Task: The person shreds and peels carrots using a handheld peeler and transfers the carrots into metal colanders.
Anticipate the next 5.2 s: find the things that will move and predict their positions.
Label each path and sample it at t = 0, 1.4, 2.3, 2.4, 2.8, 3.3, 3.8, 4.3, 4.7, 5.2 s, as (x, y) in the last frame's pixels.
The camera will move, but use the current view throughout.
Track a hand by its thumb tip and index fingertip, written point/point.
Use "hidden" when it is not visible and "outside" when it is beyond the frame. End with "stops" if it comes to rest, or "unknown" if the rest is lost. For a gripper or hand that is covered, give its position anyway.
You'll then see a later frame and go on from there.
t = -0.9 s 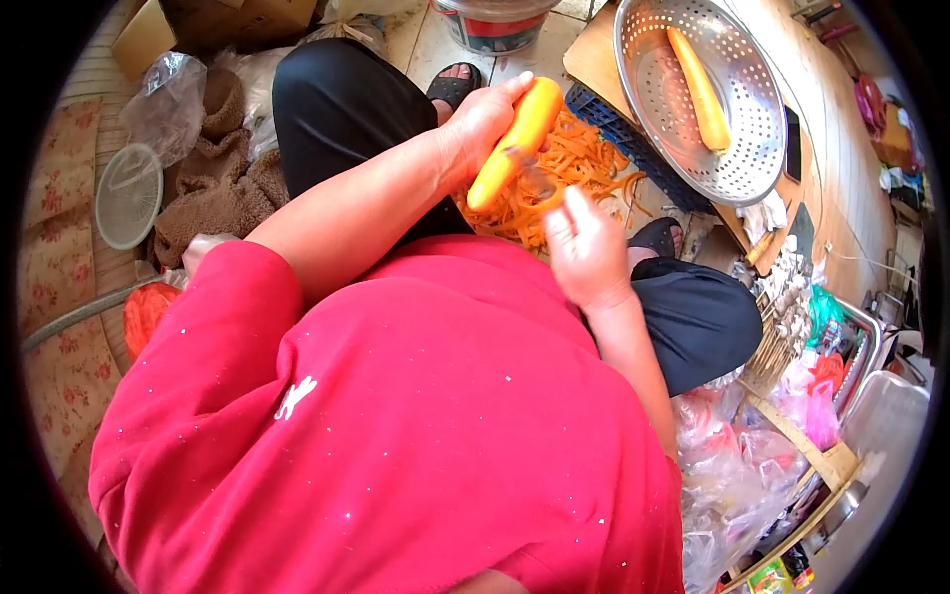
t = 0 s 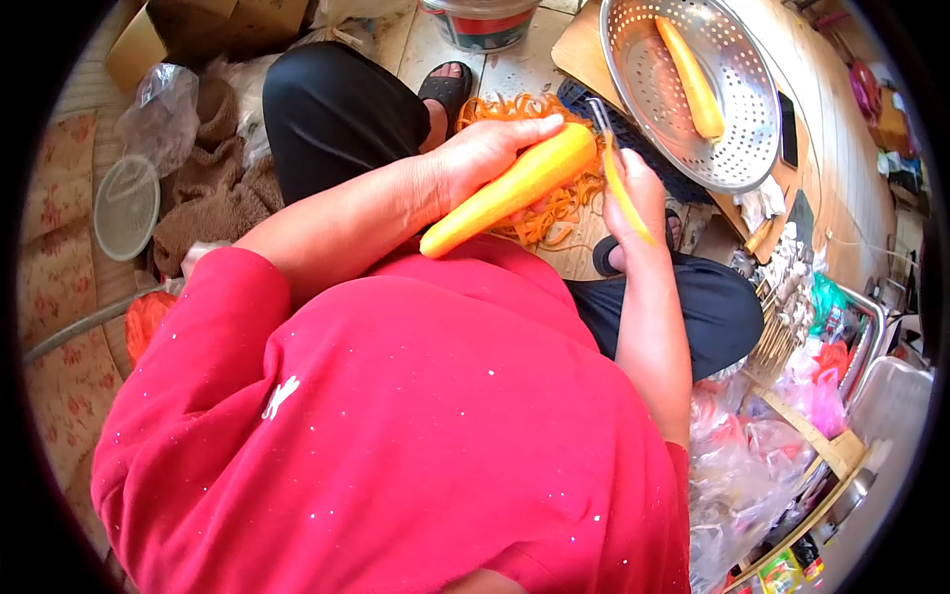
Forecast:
peeled orange carrot: (512, 189) (493, 162) outside outside outside outside hidden hidden hidden hidden
large orange carrot: (690, 80) (690, 80) (690, 80) (690, 80) (740, 83) (492, 69) (484, 132) (442, 140) (458, 177) (475, 116)
metal handheld peeler: (603, 125) (610, 130) (552, 169) (553, 169) (562, 166) (562, 138) (476, 178) (510, 141) (572, 115) (458, 190)
left hand: (553, 115)/(572, 164) (533, 87)/(568, 137) (679, 27)/(707, 20) (707, 66)/(727, 63) (733, 97)/(743, 71) (486, 9)/(525, 45) (477, 70)/(514, 106) (441, 74)/(479, 104) (481, 112)/(511, 163) (472, 56)/(506, 87)
right hand: (607, 150)/(607, 165) (611, 159)/(608, 174) (564, 200)/(571, 199) (567, 203)/(573, 200) (576, 201)/(582, 200) (563, 172)/(566, 185) (494, 209)/(508, 211) (519, 172)/(526, 178) (581, 143)/(584, 160) (482, 213)/(500, 213)

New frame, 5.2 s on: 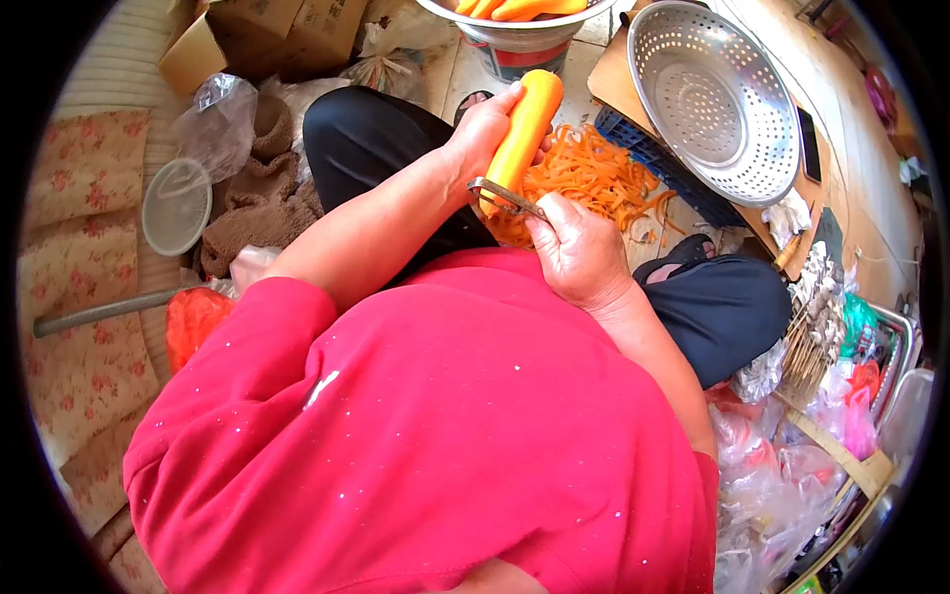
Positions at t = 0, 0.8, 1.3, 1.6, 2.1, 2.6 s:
large orange carrot: (521, 140) (521, 174) (520, 141) (524, 194) (524, 146) (511, 158)
metal handheld peeler: (509, 199) (574, 149) (513, 193) (619, 134) (524, 193) (575, 150)
left hand: (518, 83)/(548, 112) (536, 107)/(561, 144) (519, 78)/(549, 106) (558, 133)/(575, 171) (528, 81)/(558, 114) (523, 86)/(555, 118)
right hand: (530, 219)/(546, 220) (579, 178)/(587, 191) (542, 210)/(550, 211) (622, 161)/(623, 176) (543, 214)/(556, 218) (585, 184)/(589, 191)

